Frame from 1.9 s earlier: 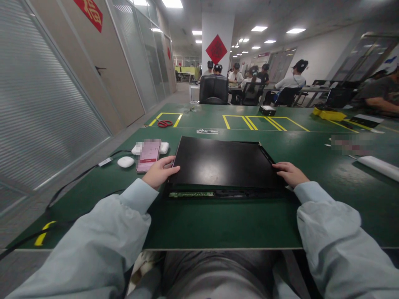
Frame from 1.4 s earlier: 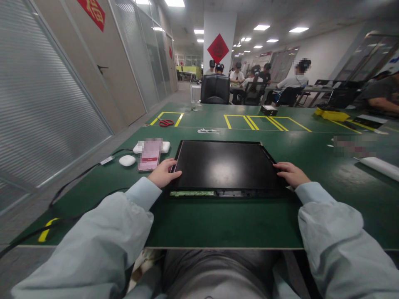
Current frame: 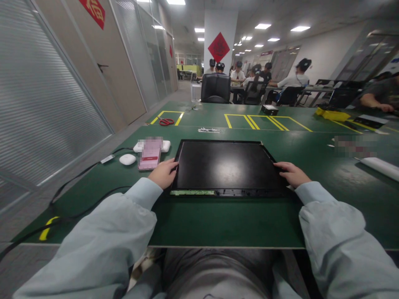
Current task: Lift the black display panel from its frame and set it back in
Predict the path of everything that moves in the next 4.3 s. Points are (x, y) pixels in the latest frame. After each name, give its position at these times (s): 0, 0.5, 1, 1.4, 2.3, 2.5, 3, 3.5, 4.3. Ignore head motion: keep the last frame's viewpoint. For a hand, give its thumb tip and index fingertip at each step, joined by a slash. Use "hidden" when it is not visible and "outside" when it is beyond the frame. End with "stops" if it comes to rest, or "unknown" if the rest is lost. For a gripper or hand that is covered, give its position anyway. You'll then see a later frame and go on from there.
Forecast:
black display panel: (226, 164) (225, 163) (225, 164) (225, 162) (224, 161) (224, 159) (224, 161) (225, 159) (227, 153)
left hand: (176, 172)/(182, 165) (173, 170)/(178, 163) (172, 170)/(179, 159) (177, 167)/(173, 147) (179, 160)/(173, 152) (180, 159)/(179, 155) (175, 168)/(183, 160) (185, 164)/(182, 158) (182, 161)/(182, 151)

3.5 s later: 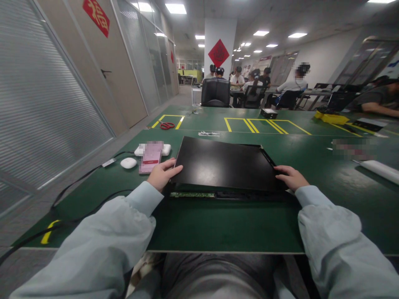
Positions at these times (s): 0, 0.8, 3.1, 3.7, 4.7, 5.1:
black display panel: (224, 163) (226, 156) hidden hidden hidden (257, 153)
left hand: (185, 168)/(182, 162) (183, 165)/(182, 155) (194, 204)/(198, 180) (195, 203)/(199, 180) (196, 202)/(198, 180) (196, 202)/(196, 168)

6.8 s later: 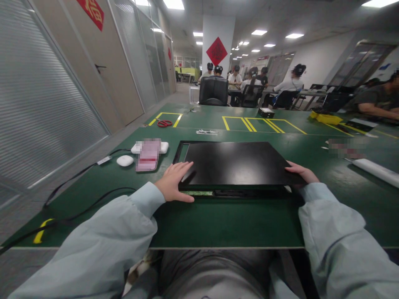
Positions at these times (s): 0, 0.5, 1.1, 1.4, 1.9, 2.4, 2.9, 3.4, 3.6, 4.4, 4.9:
black display panel: (236, 163) (234, 162) (234, 163) (233, 162) (230, 162) (226, 161) stops
left hand: (193, 201)/(193, 163) (193, 201)/(194, 166) (193, 187)/(195, 169) (193, 182)/(197, 170) (192, 181)/(198, 171) (192, 179)/(191, 170) (191, 182)/(182, 172) (193, 180)/(187, 172) stops
right hand: (284, 171)/(278, 160) (282, 169)/(278, 160) (280, 170)/(275, 159) (279, 170)/(275, 161) (279, 169)/(271, 156) (279, 169)/(271, 157) (278, 170)/(270, 160) (279, 168)/(270, 157) (278, 168)/(269, 157) (274, 167)/(269, 156) (274, 166)/(272, 158)

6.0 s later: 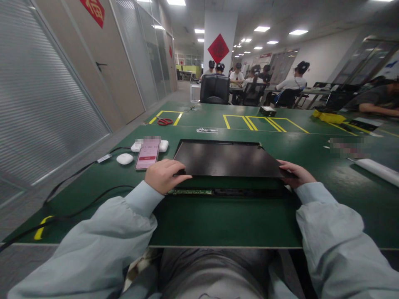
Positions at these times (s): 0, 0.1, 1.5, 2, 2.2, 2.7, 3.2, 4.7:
left hand: (192, 176)/(185, 169) (192, 177)/(186, 170) (192, 183)/(194, 175) (192, 184)/(193, 176) (191, 184)/(192, 176) (191, 185)/(193, 177) (191, 185)/(191, 177) (176, 166)/(180, 162)
right hand: (278, 169)/(270, 157) (278, 168)/(271, 158) (283, 169)/(284, 163) stops

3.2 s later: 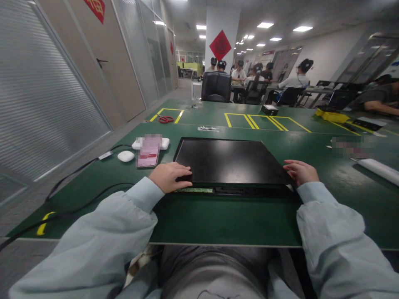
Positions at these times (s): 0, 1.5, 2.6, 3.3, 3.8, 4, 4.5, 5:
left hand: (191, 183)/(192, 175) (177, 164)/(181, 160) (182, 172)/(185, 169) (180, 170)/(181, 161) (179, 171)/(180, 162) (174, 169)/(180, 161) (172, 169)/(180, 162) (171, 168)/(180, 159)
right hand: (285, 168)/(286, 162) (283, 165)/(284, 162) (283, 165)/(280, 161) (277, 168)/(275, 161) (273, 172)/(270, 166) stops

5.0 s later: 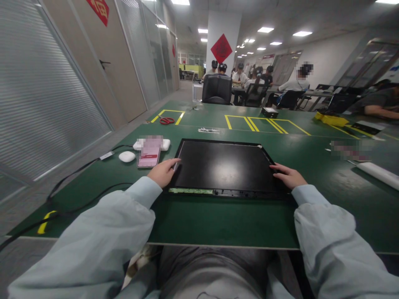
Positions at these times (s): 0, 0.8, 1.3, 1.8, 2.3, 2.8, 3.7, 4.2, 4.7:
black display panel: (226, 164) (224, 162) (224, 161) (223, 160) (224, 159) (223, 159) (228, 152) (237, 147) (253, 147)
left hand: (171, 169)/(180, 160) (176, 163)/(174, 156) (177, 160)/(173, 151) (181, 158)/(179, 154) (178, 160)/(183, 155) (186, 163)/(184, 156) (182, 159)/(180, 145) (183, 159)/(182, 147) (184, 166)/(183, 152)
right hand: (272, 174)/(268, 168) (273, 174)/(269, 167) (273, 174)/(269, 168) (274, 174)/(269, 168) (273, 174)/(270, 168) (273, 174)/(269, 168) (281, 166)/(282, 162) (294, 165)/(293, 154) (300, 161)/(302, 152)

